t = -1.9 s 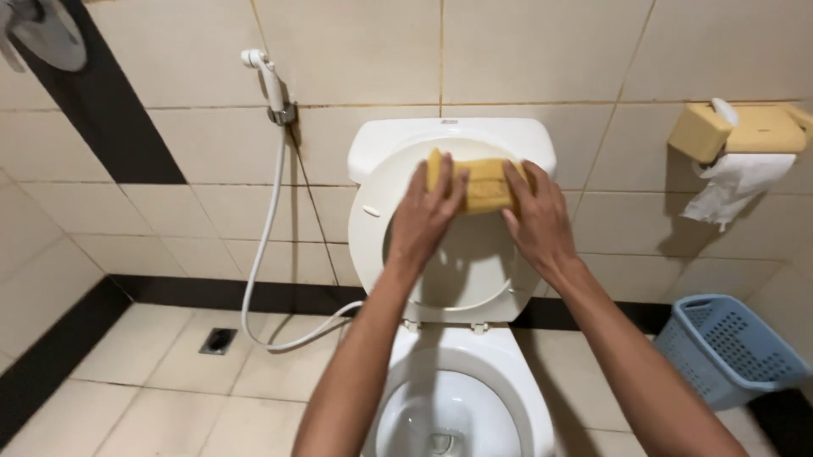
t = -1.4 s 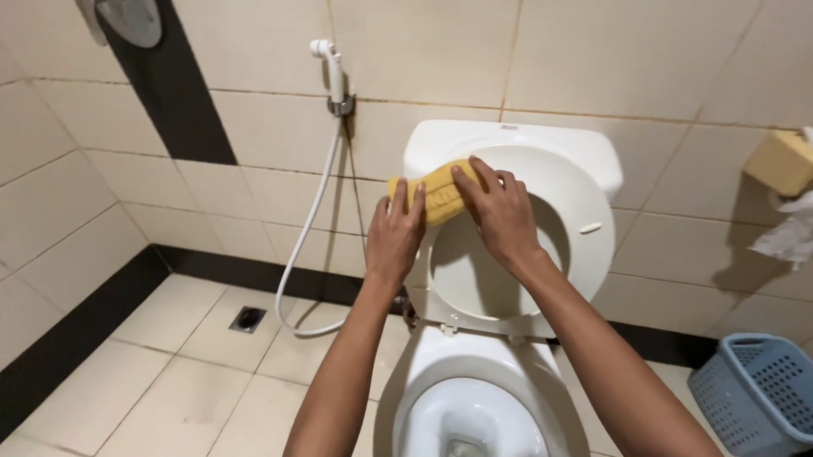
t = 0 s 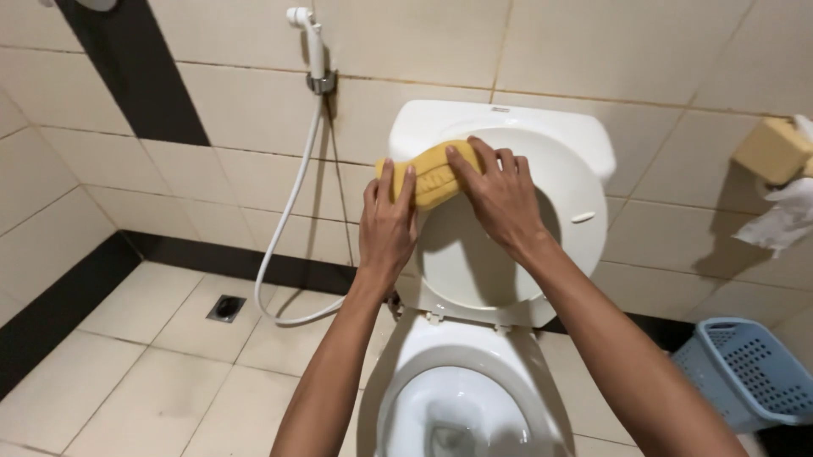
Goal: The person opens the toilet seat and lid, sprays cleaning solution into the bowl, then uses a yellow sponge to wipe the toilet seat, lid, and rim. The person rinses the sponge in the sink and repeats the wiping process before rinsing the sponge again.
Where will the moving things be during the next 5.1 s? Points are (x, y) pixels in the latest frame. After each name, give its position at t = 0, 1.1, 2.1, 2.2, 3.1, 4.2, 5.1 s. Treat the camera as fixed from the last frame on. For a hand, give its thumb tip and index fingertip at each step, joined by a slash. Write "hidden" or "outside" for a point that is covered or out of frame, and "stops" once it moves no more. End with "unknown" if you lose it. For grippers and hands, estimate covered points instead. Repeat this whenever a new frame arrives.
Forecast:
yellow sponge: (431, 176) (599, 203) (592, 277) (593, 265) (503, 158) (401, 264) (406, 268)
left hand: (413, 207)/(410, 168) (553, 225)/(592, 191) (547, 287)/(581, 267) (550, 274)/(584, 255) (449, 181)/(479, 145) (399, 304)/(385, 268) (397, 299)/(389, 271)
right hand: (478, 179)/(451, 149) (625, 236)/(638, 190) (612, 308)/(628, 271) (613, 296)/(629, 260) (536, 185)/(536, 132) (439, 266)/(403, 250) (446, 277)/(419, 256)

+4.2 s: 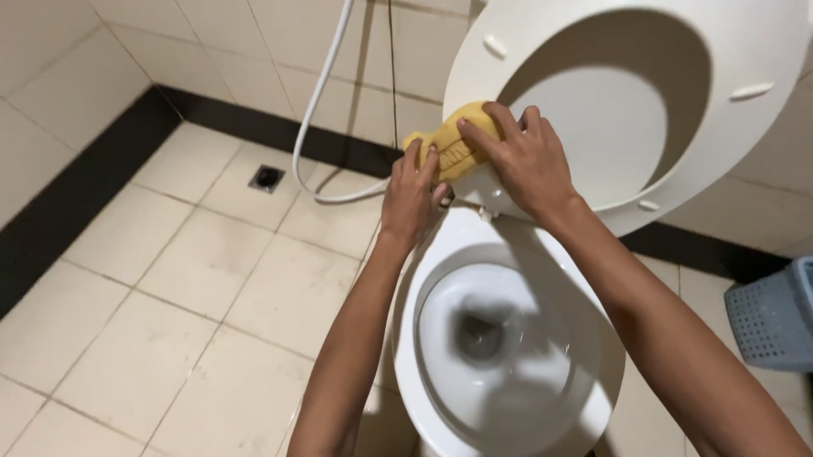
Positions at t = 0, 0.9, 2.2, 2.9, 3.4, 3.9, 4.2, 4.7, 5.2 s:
yellow sponge: (453, 143) (459, 150) (726, 135) (625, 231) (548, 228) (479, 208) (459, 176) (507, 27) (686, 10)
left hand: (444, 190)/(434, 148) (442, 184)/(439, 151) (658, 155)/(709, 118) (578, 240)/(605, 223) (507, 235)/(518, 227) (449, 219)/(457, 207) (428, 187)/(436, 170) (442, 71)/(472, 13) (581, 49)/outside
right hand: (499, 148)/(461, 124) (504, 163)/(477, 135) (732, 176)/(783, 122) (635, 263)/(665, 229) (572, 254)/(580, 227) (511, 225)/(506, 206) (492, 203)/(487, 169) (556, 56)/outside (727, 52)/outside

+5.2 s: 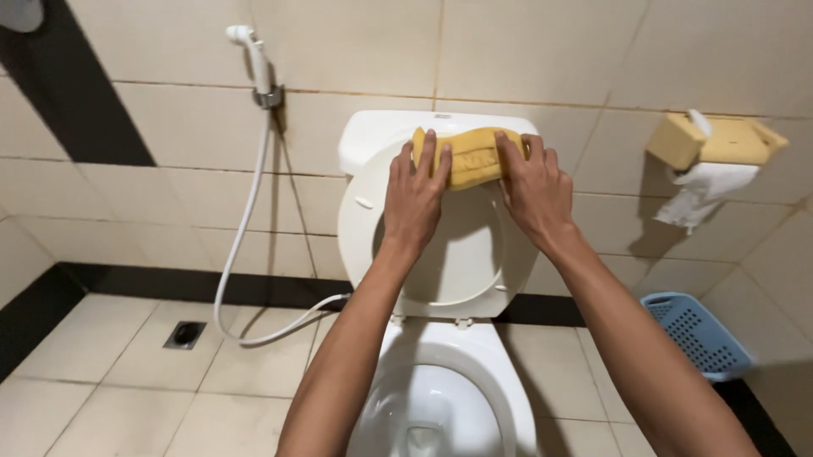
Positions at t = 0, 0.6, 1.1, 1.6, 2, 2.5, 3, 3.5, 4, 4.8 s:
yellow sponge: (471, 157) (539, 219) (509, 300) (411, 330) (380, 339) (377, 339) (350, 395) (341, 453) outside outside
left hand: (421, 185)/(444, 146) (501, 241)/(527, 211) (480, 314)/(492, 294) (375, 361)/(388, 320) (358, 370)/(361, 332) (357, 368)/(361, 336) (332, 422)/(334, 404) outside outside outside
right hand: (505, 177)/(501, 134) (560, 247)/(576, 210) (534, 323)/(543, 290) (435, 352)/(433, 311) (402, 361)/(392, 328) (394, 356)/(390, 324) (378, 399)/(361, 373) outside/(351, 426) outside outside

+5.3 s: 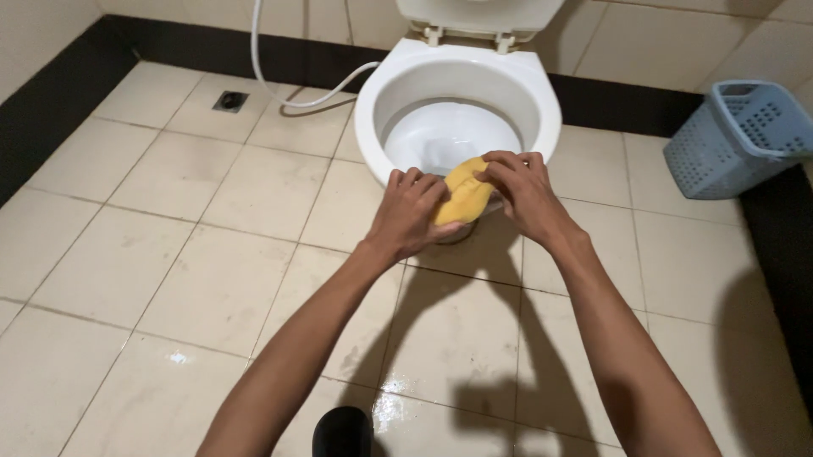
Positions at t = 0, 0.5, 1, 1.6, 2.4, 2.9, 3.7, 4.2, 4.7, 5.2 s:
yellow sponge: (464, 194) (483, 193) (429, 191) (543, 189) (538, 139) (539, 68) (526, 45) (507, 46) (442, 36) (386, 41)
left hand: (461, 228)/(443, 196) (454, 228)/(458, 187) (398, 218)/(408, 178) (524, 216)/(529, 173) (515, 164)/(535, 128) (512, 88)/(533, 60) (509, 59)/(525, 44) (491, 63)/(498, 45) (424, 54)/(431, 35) (369, 59)/(371, 49)
right hand: (502, 196)/(480, 176) (512, 213)/(500, 179) (450, 220)/(449, 184) (558, 216)/(560, 183) (552, 167)/(560, 132) (562, 86)/(566, 58) (552, 56)/(551, 45) (534, 55)/(530, 46) (463, 43)/(460, 37) (402, 46)/(398, 35)

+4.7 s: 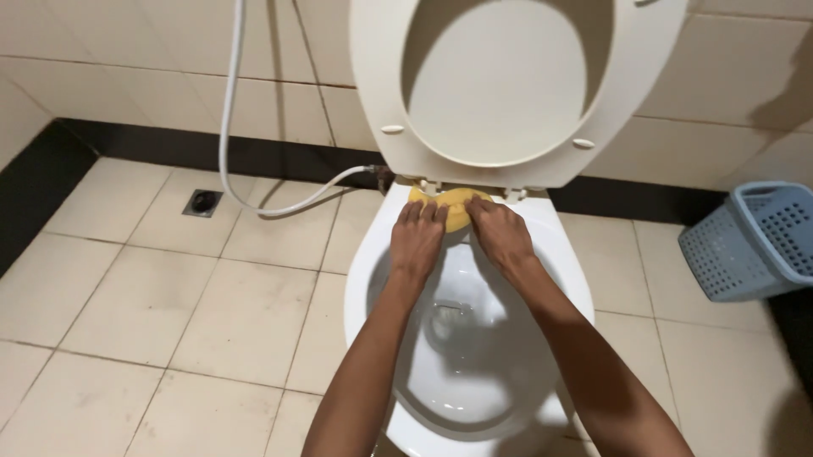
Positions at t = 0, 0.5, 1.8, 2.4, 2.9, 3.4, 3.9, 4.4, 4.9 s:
yellow sponge: (451, 207) (391, 221) (407, 402) (542, 432) (475, 442) (458, 448) (583, 412) (596, 384) (578, 397)
left hand: (433, 227)/(439, 205) (373, 238)/(375, 224) (399, 429)/(395, 414) outside/(538, 439) outside/(460, 440) outside/(447, 455) (559, 441)/(579, 415) (573, 414)/(595, 387) (558, 426)/(563, 394)
right hand: (474, 216)/(470, 206) (410, 231)/(404, 215) (452, 414)/(428, 390) (586, 447)/(566, 418) outside/(498, 434) outside/(476, 444) (615, 432)/(607, 405) (627, 405)/(618, 375) (594, 428)/(601, 396)

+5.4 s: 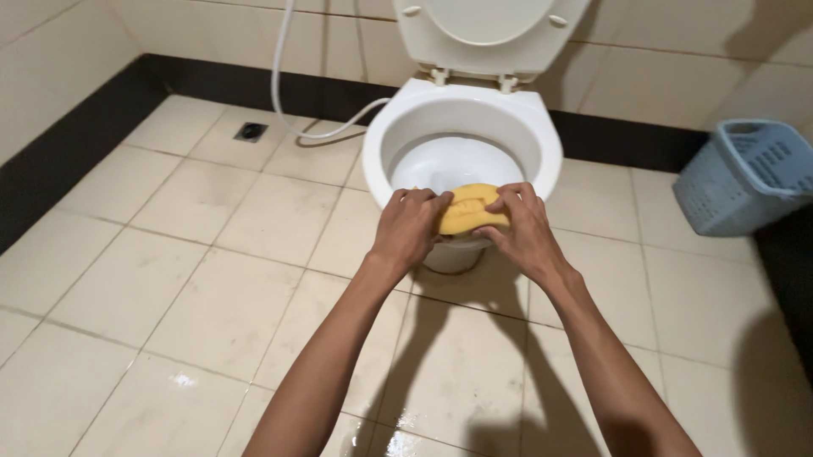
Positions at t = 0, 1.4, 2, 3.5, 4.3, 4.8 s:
yellow sponge: (469, 209) outside hidden hidden outside hidden
left hand: (442, 235)/(448, 193) outside unknown
right hand: (477, 236)/(492, 211) outside unknown

